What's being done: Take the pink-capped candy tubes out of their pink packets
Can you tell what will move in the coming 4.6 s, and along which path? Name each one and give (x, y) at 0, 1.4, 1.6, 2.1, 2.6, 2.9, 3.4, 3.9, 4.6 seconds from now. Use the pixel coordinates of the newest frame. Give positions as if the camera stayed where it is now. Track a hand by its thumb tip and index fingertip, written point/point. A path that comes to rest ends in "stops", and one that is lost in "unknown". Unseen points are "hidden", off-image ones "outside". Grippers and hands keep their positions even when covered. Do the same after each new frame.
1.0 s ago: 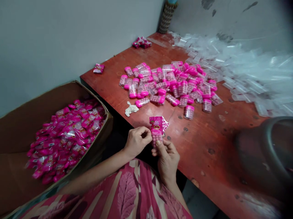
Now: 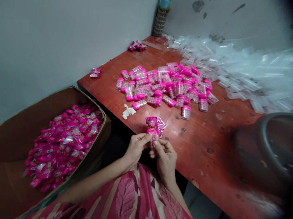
left hand: (151, 134)/(155, 139) (150, 134)/(152, 137) (150, 134)/(152, 136) (151, 136)/(154, 138) (151, 129)/(153, 131) (150, 129)/(146, 136) (146, 127)/(147, 133) (147, 130)/(143, 138) (150, 132)/(149, 135)

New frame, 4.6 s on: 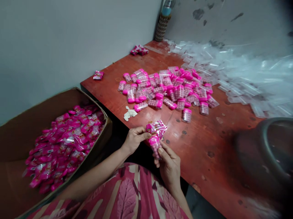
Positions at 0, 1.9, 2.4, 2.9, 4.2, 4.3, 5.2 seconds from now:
pink-capped candy tube: (155, 145) hidden hidden hidden hidden hidden (191, 143)
pink printed packet: (151, 129) hidden hidden hidden (178, 147) (176, 145) (163, 144)
right hand: (159, 148)/(158, 140) (156, 137)/(164, 124) unknown

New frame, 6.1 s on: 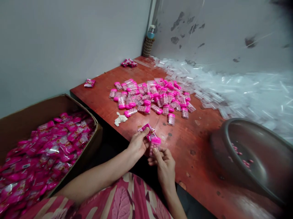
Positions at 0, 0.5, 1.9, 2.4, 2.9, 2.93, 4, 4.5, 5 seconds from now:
pink printed packet: (148, 131) (152, 130) (154, 132) (153, 132) (153, 137) (153, 137) hidden hidden hidden
left hand: (149, 128)/(148, 130) (156, 135)/(156, 136) (159, 141)/(158, 146) (157, 141)/(156, 145) (157, 143)/(156, 147) (157, 144)/(156, 148) (146, 132)/(148, 129) (146, 132)/(150, 128) (150, 132)/(150, 135)
right hand: (155, 149)/(155, 149) (155, 149)/(156, 148) (157, 148)/(156, 148) (154, 149)/(156, 148) (155, 149)/(156, 146) (154, 148)/(156, 147) (157, 137)/(156, 137) (156, 131)/(158, 128) (156, 128)/(156, 125)

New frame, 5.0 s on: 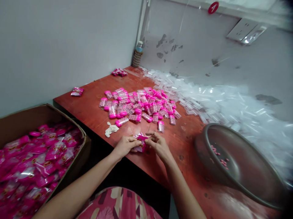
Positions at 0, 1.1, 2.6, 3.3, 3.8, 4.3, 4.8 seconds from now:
pink-capped candy tube: (161, 126) (142, 146) (143, 145) hidden hidden hidden hidden
pink printed packet: (141, 141) (136, 133) (140, 135) (131, 141) hidden hidden hidden
left hand: (142, 142)/(142, 145) (135, 132)/(134, 133) (145, 141)/(144, 144) (133, 148)/(134, 150) (136, 142)/(136, 133) (138, 140)/(141, 136) (142, 143)/(142, 146)
right hand: (147, 138)/(148, 134) (140, 150)/(141, 151) (143, 151)/(143, 153) (137, 151)/(139, 148) (149, 148)/(148, 150) (146, 141)/(149, 136) (145, 139)/(145, 136)

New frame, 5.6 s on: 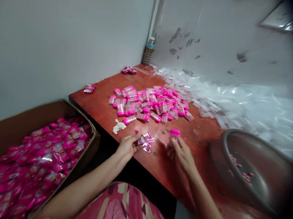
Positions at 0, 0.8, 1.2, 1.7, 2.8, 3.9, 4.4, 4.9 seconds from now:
pink-capped candy tube: (174, 137) (152, 150) (152, 150) (149, 148) hidden hidden hidden hidden
pink printed packet: (140, 139) (150, 135) (151, 136) (145, 134) hidden hidden hidden hidden
pink-capped candy tube: (142, 116) (142, 116) (142, 116) (142, 116) (142, 116) (142, 116) (158, 131) (159, 129)
pink printed packet: hidden hidden hidden hidden hidden (140, 145) (133, 142) (131, 136)
left hand: (140, 134)/(140, 136) (152, 139)/(152, 140) (154, 145)/(153, 149) (152, 141)/(151, 146) (143, 142)/(144, 133) (141, 144)/(139, 149) (135, 137)/(133, 141) (130, 130)/(129, 132)
right hand: (172, 138)/(169, 142) (149, 152)/(146, 155) (151, 152)/(148, 157) (150, 155)/(148, 159) (155, 149)/(153, 154) (141, 121)/(144, 115) (166, 128)/(162, 122) (158, 128)/(163, 126)

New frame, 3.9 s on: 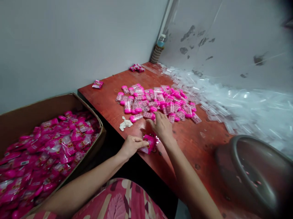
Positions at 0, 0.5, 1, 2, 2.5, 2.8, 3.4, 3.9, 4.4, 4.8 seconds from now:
pink-capped candy tube: (147, 115) (164, 131) (166, 129) (152, 144) (152, 144) (151, 145) hidden hidden hidden hidden
pink printed packet: (147, 144) (140, 140) (139, 134) (148, 130) (150, 132) (148, 132) hidden hidden hidden hidden
pink printed packet: hidden hidden hidden hidden hidden hidden hidden hidden (156, 139) (149, 142)
left hand: (149, 142)/(146, 147) (143, 135)/(141, 139) (138, 128)/(137, 130) (152, 136)/(151, 136) (154, 141)/(153, 143) (154, 142)/(154, 143) (115, 136)/(124, 129) (151, 140)/(154, 138) (151, 139)/(154, 138) (148, 140)/(149, 136)
right hand: (149, 119)/(152, 114) (174, 129)/(170, 122) (165, 128)/(170, 127) (149, 145)/(149, 146) (152, 146)/(154, 145) (154, 151)/(155, 146) (159, 142)/(159, 140) (162, 145)/(161, 146) (164, 145)/(164, 144) (154, 139)/(155, 133)

